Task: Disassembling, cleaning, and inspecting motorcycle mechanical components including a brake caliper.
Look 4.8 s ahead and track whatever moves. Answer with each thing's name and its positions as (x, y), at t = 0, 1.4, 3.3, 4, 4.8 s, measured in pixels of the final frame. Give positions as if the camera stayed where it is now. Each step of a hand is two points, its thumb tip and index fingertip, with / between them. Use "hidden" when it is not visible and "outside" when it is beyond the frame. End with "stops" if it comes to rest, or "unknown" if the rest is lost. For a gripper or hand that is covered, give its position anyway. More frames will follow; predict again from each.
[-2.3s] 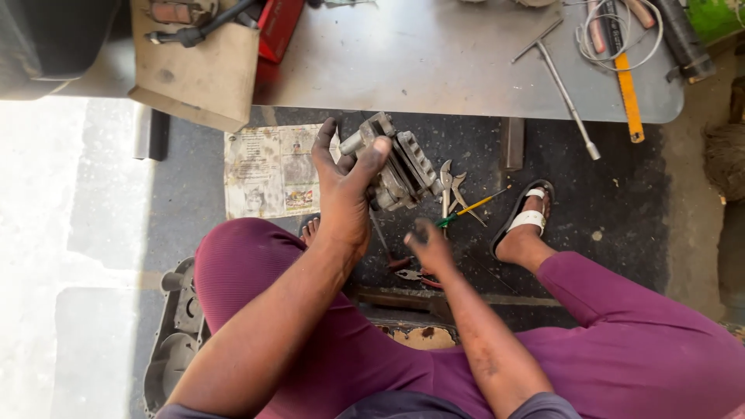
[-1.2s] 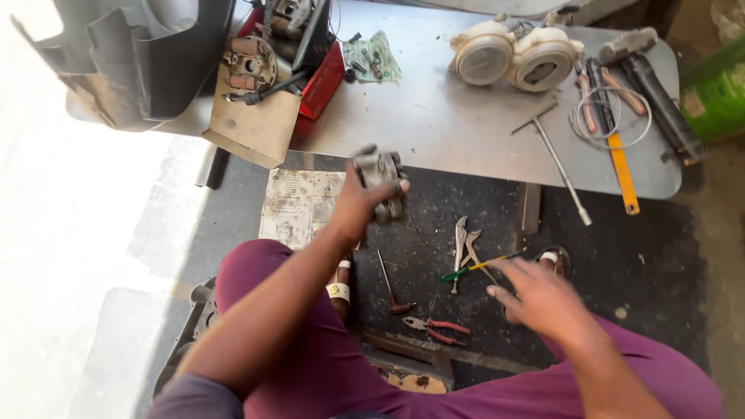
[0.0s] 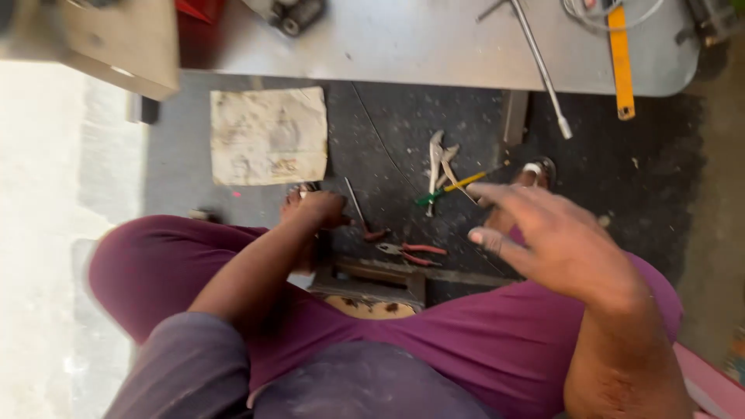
grey scooter transmission cover with kick-start lever: (204, 215) (204, 215) (204, 215) (206, 230) (198, 225)
dirty white cleaning rag: hidden hidden (497, 104) (622, 182) (586, 190)
left hand: (351, 221)/(342, 204) (154, 147)/(118, 114) (396, 121)/(400, 105) (186, 238)/(190, 245) (146, 235)/(164, 222)
right hand: (477, 238)/(475, 184) (488, 241)/(485, 194) (508, 192)/(517, 173) (505, 198)/(509, 184) (630, 171)/(620, 143)

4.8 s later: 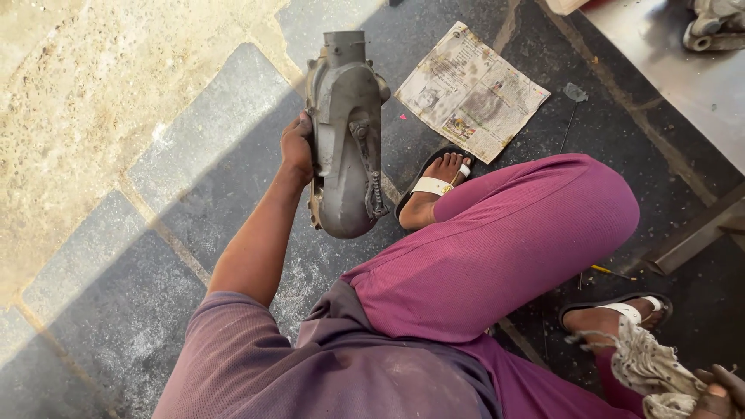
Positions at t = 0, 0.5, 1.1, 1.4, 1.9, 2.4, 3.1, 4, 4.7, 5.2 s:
grey scooter transmission cover with kick-start lever: (346, 137) (368, 107) (638, 130) outside outside (733, 263) (600, 225) (511, 194) (577, 223) (577, 223)
dirty white cleaning rag: (652, 370) (658, 355) (615, 404) (606, 358) (614, 386) (631, 386) (703, 407) (687, 397) (687, 392) (693, 394)
left hand: (304, 110)/(321, 110) (327, 98)/(340, 90) (539, 66)/(616, 51) (688, 108)/outside (667, 198)/(696, 188) (622, 180)/(656, 180) (543, 176)/(568, 179) (483, 153)/(477, 169) (708, 366)/(709, 380) outside
right hand: (709, 389)/(713, 361) (703, 384)/(715, 378) (640, 395)/(644, 377) (678, 368)/(650, 356) outside/(715, 360) outside/(712, 360) outside outside/(709, 395) (713, 396)/(726, 377) outside

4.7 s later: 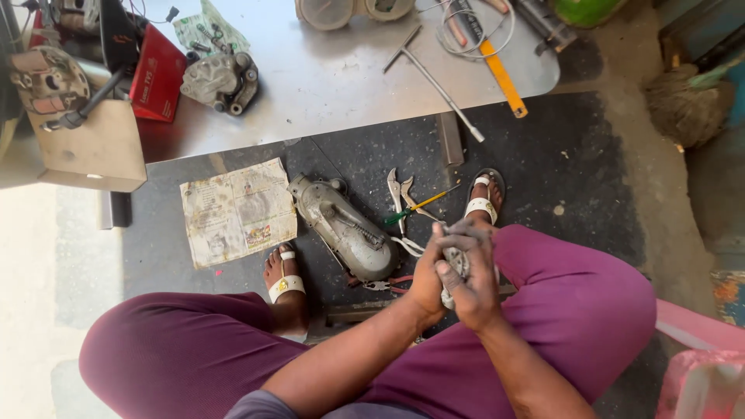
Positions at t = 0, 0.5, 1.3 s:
dirty white cleaning rag: (455, 265) (484, 246) (448, 265)
left hand: (451, 234)/(479, 227) (486, 339)/(473, 268) (473, 351)/(459, 285)
right hand: (446, 263)/(443, 243) (508, 216)/(514, 208) (452, 250)/(456, 227)

